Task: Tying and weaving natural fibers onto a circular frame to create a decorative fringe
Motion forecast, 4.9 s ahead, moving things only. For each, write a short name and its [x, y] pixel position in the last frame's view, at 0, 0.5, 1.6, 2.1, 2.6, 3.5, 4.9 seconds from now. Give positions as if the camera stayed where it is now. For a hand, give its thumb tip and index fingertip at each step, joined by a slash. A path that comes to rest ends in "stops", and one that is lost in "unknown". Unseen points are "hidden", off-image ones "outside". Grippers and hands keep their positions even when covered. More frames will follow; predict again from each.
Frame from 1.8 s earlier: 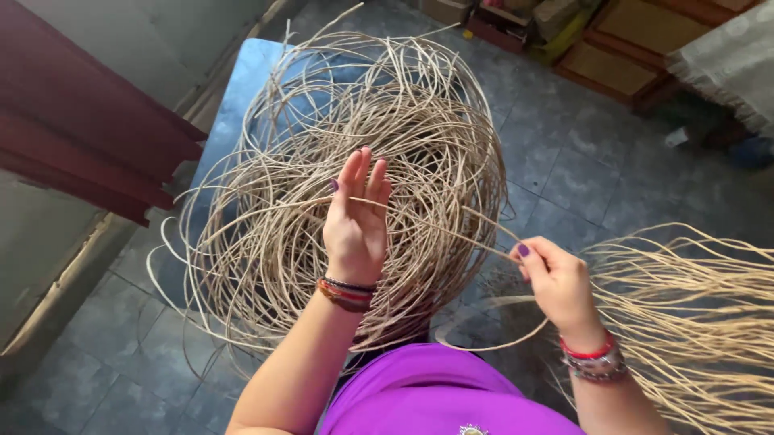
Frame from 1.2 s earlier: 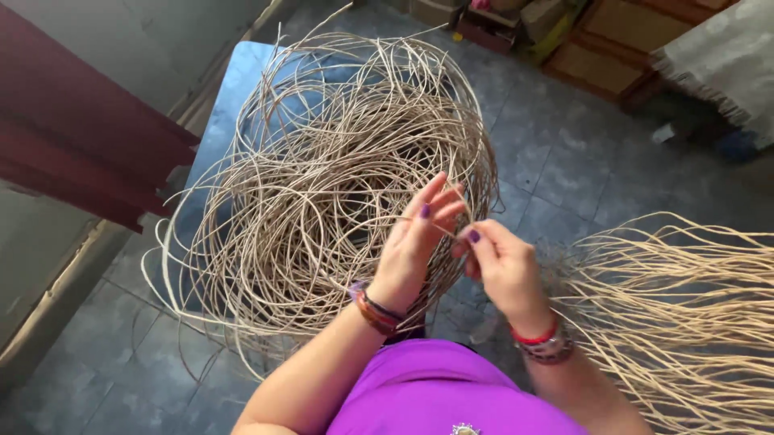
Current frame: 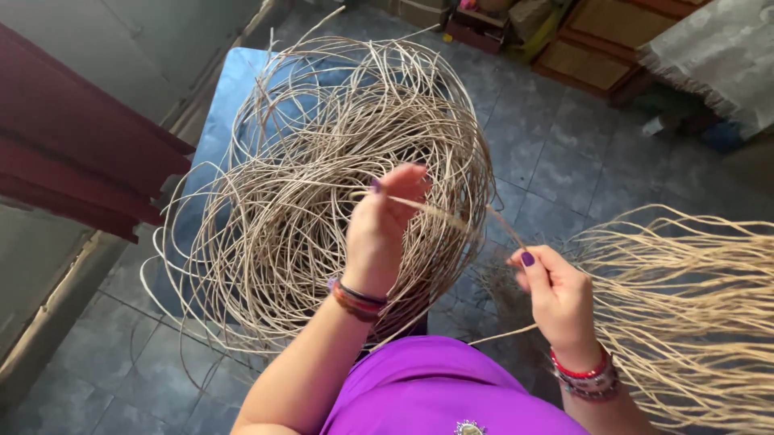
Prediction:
single tan fiber strand: [518, 251] [537, 278] outside outside outside outside outside
left hand: [381, 182]/[417, 166] [482, 233]/[512, 228] outside outside outside outside outside
right hand: [529, 255]/[512, 264] [543, 287]/[521, 291] outside outside outside outside outside

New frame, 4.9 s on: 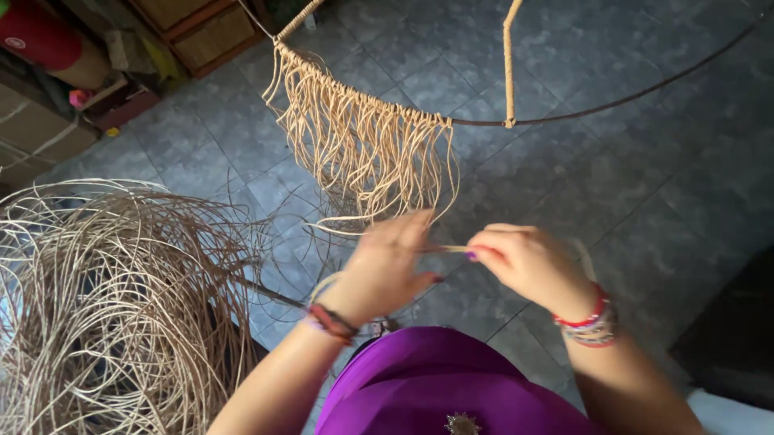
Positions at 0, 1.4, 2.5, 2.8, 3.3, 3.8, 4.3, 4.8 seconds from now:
single tan fiber strand: [450, 249] [456, 185] [484, 143] [503, 160] [502, 183] [491, 155] [502, 153] [492, 142]
left hand: [434, 279]/[435, 212] [383, 183]/[388, 178] [491, 182]/[494, 198] [508, 184]/[509, 183] [487, 134]/[480, 110] [493, 210]/[487, 205] [441, 196]/[457, 210] [512, 158]/[513, 170]
right hand: [478, 252]/[469, 256] [530, 200]/[521, 200] [510, 176]/[497, 157] [511, 204]/[499, 200] [520, 177]/[508, 175] [510, 163]/[500, 166] [519, 137]/[513, 137] [500, 149]/[497, 147]

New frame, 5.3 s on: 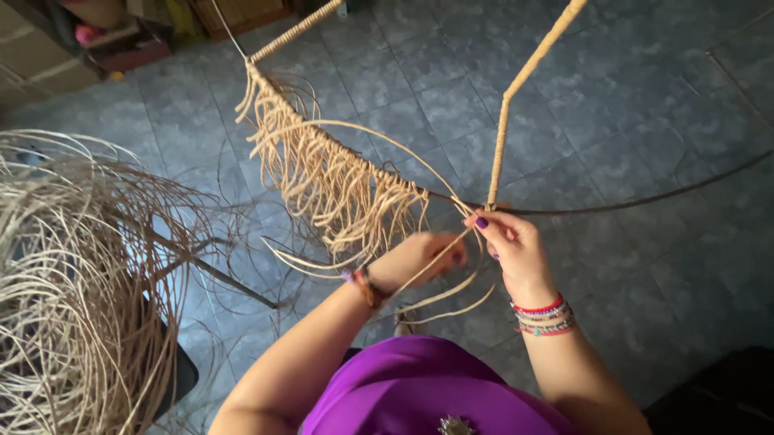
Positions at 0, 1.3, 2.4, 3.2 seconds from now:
single tan fiber strand: [462, 208] [446, 240] [429, 217] [403, 221]
left hand: [455, 260]/[461, 262] [432, 205]/[440, 241] [392, 107]/[401, 147] [355, 213]/[360, 255]
right hand: [475, 217]/[473, 208] [465, 251]/[456, 241] [443, 257]/[427, 257] [436, 229]/[427, 207]

